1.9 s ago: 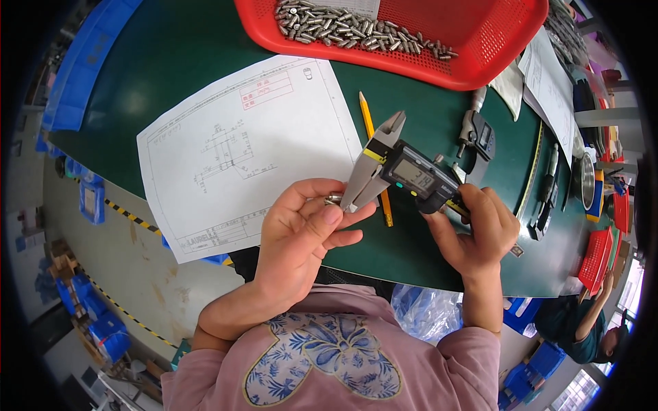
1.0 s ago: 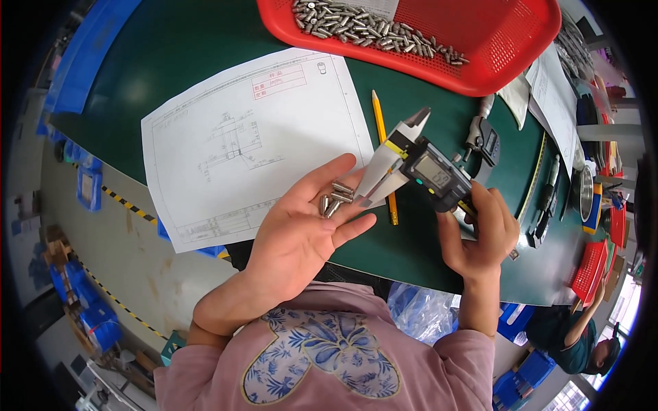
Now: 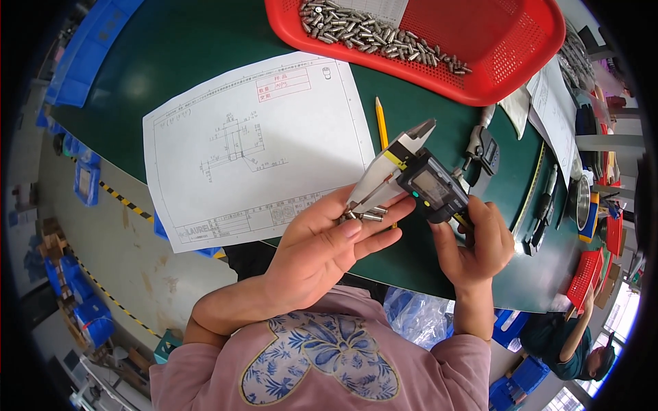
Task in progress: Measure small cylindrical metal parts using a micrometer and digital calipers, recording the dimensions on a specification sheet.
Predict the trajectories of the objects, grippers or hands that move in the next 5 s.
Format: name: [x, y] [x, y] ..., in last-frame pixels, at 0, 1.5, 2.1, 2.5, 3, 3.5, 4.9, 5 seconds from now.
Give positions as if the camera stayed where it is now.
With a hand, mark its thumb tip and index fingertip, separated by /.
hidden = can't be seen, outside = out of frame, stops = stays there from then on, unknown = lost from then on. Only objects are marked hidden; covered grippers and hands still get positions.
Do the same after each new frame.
digital caliper: [430, 186] [448, 171] [453, 166] [465, 171] [465, 176] [459, 173] [472, 169] [477, 172]
small metal pin: hidden hidden [361, 55] [387, 190] [396, 203] [391, 206] [361, 219] [352, 219]
left hand: [356, 222]/[383, 178] [362, 7]/outside [349, 61]/[347, 53] [380, 192]/[387, 176] [390, 206]/[392, 189] [385, 219]/[386, 192] [353, 229]/[365, 208] [343, 225]/[354, 210]
right hand: [430, 216]/[463, 200] [459, 209]/[486, 192] [460, 203]/[484, 186] [460, 206]/[490, 189] [458, 210]/[488, 204] [457, 212]/[482, 204] [465, 206]/[485, 188] [463, 209]/[488, 188]

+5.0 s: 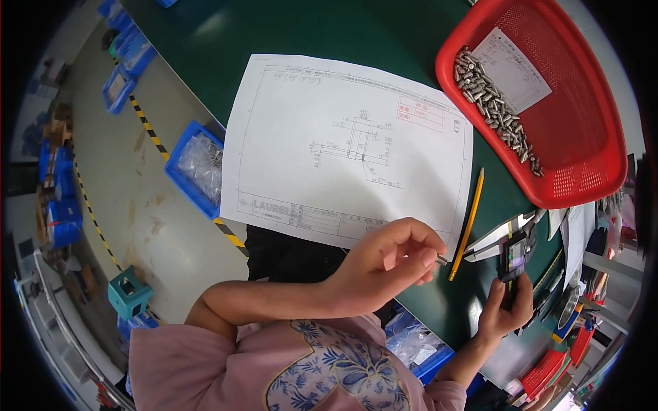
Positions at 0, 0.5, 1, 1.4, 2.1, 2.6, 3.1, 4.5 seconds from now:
digital caliper: [515, 254] [482, 272] [438, 284] [434, 286] [433, 286] [430, 287] [427, 280] [460, 252]
small metal pin: [441, 259] [419, 233] [418, 249] [413, 247] [414, 252] [414, 258] [409, 249] [425, 192]
left hand: [435, 262]/[442, 252] [415, 244]/[431, 225] [406, 255]/[421, 240] [404, 254]/[415, 240] [405, 259]/[419, 244] [404, 263]/[418, 251] [400, 254]/[412, 241] [423, 204]/[433, 193]
right hand: [495, 279]/[516, 270] [472, 285]/[501, 270] [453, 297]/[477, 274] [452, 298]/[475, 275] [454, 297]/[477, 278] [454, 298]/[478, 291] [454, 293]/[476, 285] [469, 280]/[493, 284]

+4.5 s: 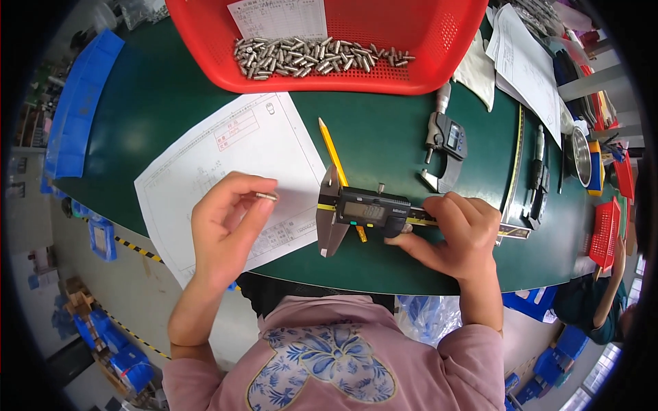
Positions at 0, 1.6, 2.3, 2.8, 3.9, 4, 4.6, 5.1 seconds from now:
digital caliper: [366, 211] [360, 251] [366, 244] [365, 247] [355, 251] stops
small metal pin: [266, 196] [301, 237] [290, 220] [296, 229] [294, 233] [288, 233] [288, 233] [292, 237]
left hand: [273, 206]/[276, 191] [300, 248]/[299, 229] [288, 227]/[288, 206] [291, 238]/[290, 221] [291, 244]/[291, 226] [287, 243]/[287, 219] [278, 244]/[284, 217] [291, 249]/[286, 231]
right hand: [398, 230]/[433, 216] [399, 250]/[414, 226] [402, 250]/[409, 217] [400, 252]/[408, 219] [396, 252]/[412, 224] [398, 253]/[411, 223] [398, 256]/[412, 223] [393, 259]/[411, 225]

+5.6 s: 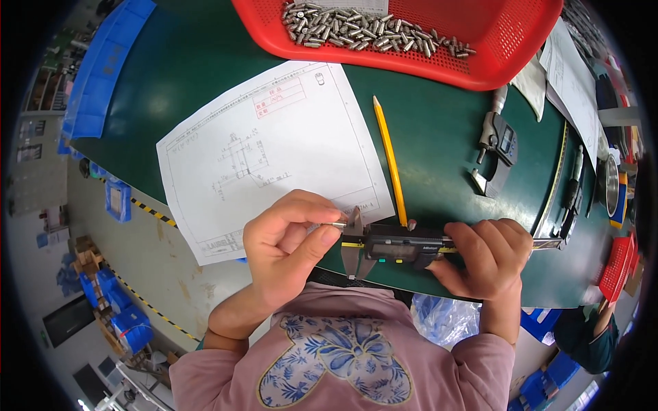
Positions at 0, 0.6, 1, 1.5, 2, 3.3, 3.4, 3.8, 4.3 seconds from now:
digital caliper: [395, 247] [393, 242] [576, 131] [542, 95] hidden hidden hidden hidden hidden
yellow pencil: [392, 161] [392, 161] [392, 161] [392, 161] [392, 161] [246, 156] stops
small metal pin: [334, 218] [336, 216] [179, 163] [165, 88] hidden hidden hidden hidden hidden
right hand: [435, 252]/[458, 228] [436, 247]/[461, 230] [558, 166]/[576, 169] [545, 119]/[551, 120] [474, 123]/[464, 106] [254, 160]/[256, 153] stops

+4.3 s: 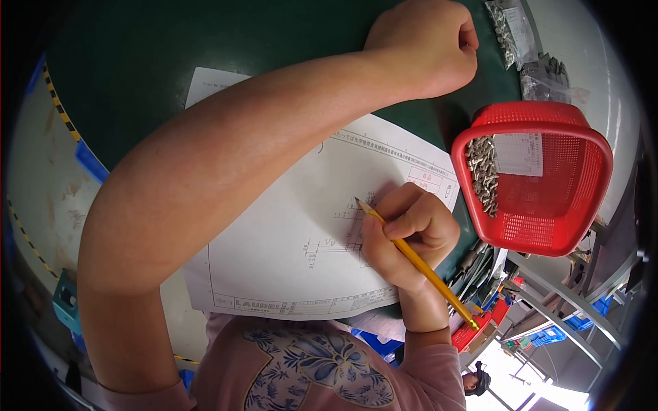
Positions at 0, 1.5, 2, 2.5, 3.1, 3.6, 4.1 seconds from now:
yellow pencil: [417, 262] [418, 260] [419, 260] [467, 269] [433, 284] [422, 279] [422, 279]
left hand: [466, 46]/[459, 47] [465, 48]/[460, 49] [465, 48]/[460, 49] [466, 44]/[459, 46] [455, 28]/[452, 27] [451, 12]/[449, 12] [445, 7]/[445, 8]
right hand: [366, 220]/[396, 233] [367, 220]/[397, 231] [369, 216]/[396, 230] [425, 225]/[457, 228] [434, 255]/[443, 247] [423, 258]/[430, 242] [424, 255]/[433, 239]

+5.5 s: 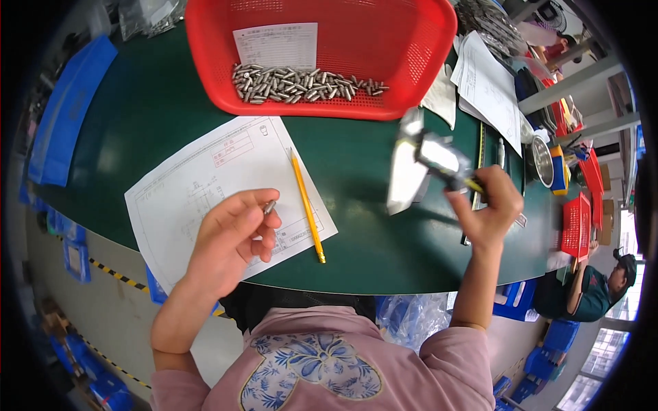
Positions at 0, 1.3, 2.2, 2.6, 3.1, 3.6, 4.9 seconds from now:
digital caliper: [440, 157] hidden [353, 262] [363, 259] [351, 251] [360, 235] [358, 252]
small metal pin: [269, 207] [310, 226] [303, 227] [290, 154] hidden hidden hidden
small metal pin: hidden hidden hidden hidden hidden [306, 179] [315, 215]
left hand: [257, 207]/[274, 199] [286, 228]/[317, 212] [278, 229]/[310, 213] [286, 166]/[291, 149] [312, 94]/[314, 86] [297, 173]/[302, 168] [302, 221]/[313, 206]

